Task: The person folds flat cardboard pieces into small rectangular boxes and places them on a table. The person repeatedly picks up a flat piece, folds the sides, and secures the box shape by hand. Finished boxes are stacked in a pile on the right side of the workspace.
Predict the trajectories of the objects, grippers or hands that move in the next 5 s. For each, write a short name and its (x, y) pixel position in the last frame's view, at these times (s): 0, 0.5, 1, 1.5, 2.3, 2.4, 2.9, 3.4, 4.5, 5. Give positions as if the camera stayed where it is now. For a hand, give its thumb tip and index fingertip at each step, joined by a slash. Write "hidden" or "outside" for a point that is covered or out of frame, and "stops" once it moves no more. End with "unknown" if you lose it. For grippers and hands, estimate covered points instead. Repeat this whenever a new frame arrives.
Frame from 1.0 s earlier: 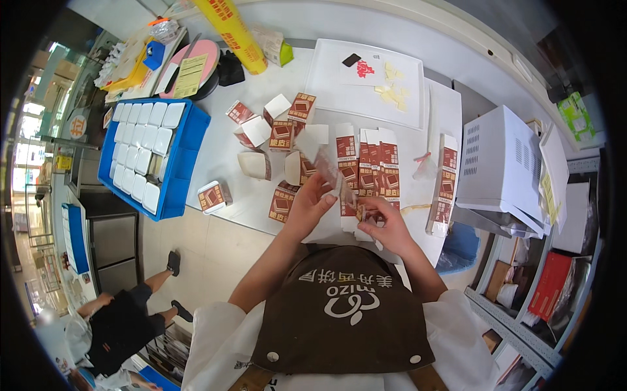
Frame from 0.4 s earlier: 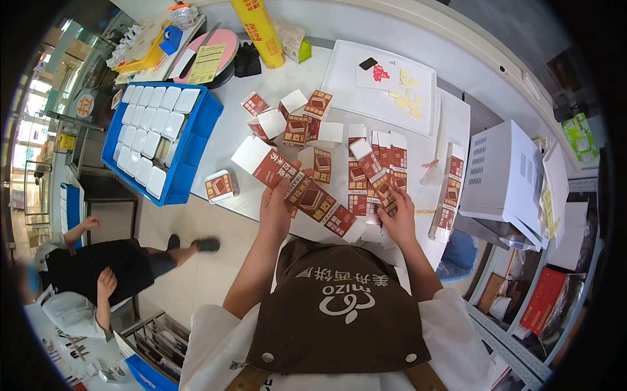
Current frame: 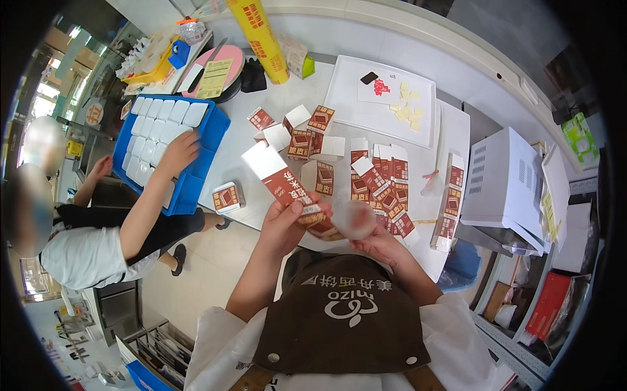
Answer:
red-brown printed cardboard sleeve: (299, 198) (328, 271) (314, 239) (321, 243) (344, 232) (347, 227) (314, 215) (290, 221) (258, 199) (265, 217)
white lidded container: (165, 193) (165, 193) (165, 193) (165, 193) (165, 193) (165, 193) (165, 193) (165, 193) (162, 189) (231, 226)
left hand: (293, 202)/(311, 198) (285, 208)/(287, 234) (306, 212)/(298, 226) (315, 226)/(302, 233) (345, 257)/(341, 206) (340, 255)/(330, 202) (283, 213)/(299, 191) (270, 232)/(286, 223) (152, 197)/(154, 200) (225, 225)/(229, 221)
right hand: (362, 231)/(354, 230) (370, 226)/(360, 212) (338, 248)/(324, 194) (342, 241)/(338, 188) (361, 203)/(354, 178) (367, 197)/(355, 183) (350, 205)/(339, 198) (308, 201)/(296, 203) (268, 199)/(266, 198) (265, 214)/(267, 213)

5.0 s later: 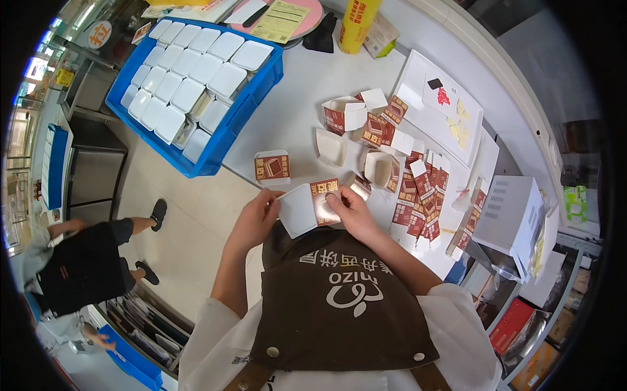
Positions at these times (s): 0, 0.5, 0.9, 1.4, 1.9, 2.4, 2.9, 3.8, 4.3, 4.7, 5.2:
red-brown printed cardboard sleeve: (326, 201) (336, 210) (339, 213) (325, 200) (334, 201) (309, 191) (307, 199) (328, 177) (313, 194) (298, 195) (296, 172)
white lidded container: (298, 210) (314, 222) (321, 225) (310, 205) (317, 208) (300, 197) (301, 204) (329, 191) (314, 197) (300, 196) (296, 169)
white container in printed sleeve: (272, 167) (272, 167) (272, 167) (272, 167) (272, 167) (272, 167) (272, 167) (272, 167) (272, 167) (272, 167) (264, 146)
left hand: (277, 203)/(281, 198) (292, 217)/(294, 210) (298, 218)/(302, 211) (280, 190)/(289, 191) (288, 186)/(297, 176) (269, 181)/(288, 168) (266, 184)/(290, 169) (314, 212)/(294, 173) (322, 224)/(292, 178) (308, 214)/(284, 186) (295, 189)/(277, 162)
right hand: (330, 199)/(328, 196) (336, 200)/(340, 186) (339, 203)/(340, 192) (336, 192)/(335, 180) (354, 183)/(340, 150) (335, 180)/(322, 147) (333, 193)/(318, 153) (332, 218)/(350, 152) (328, 220)/(335, 170) (309, 210)/(312, 176) (306, 183)/(311, 153)

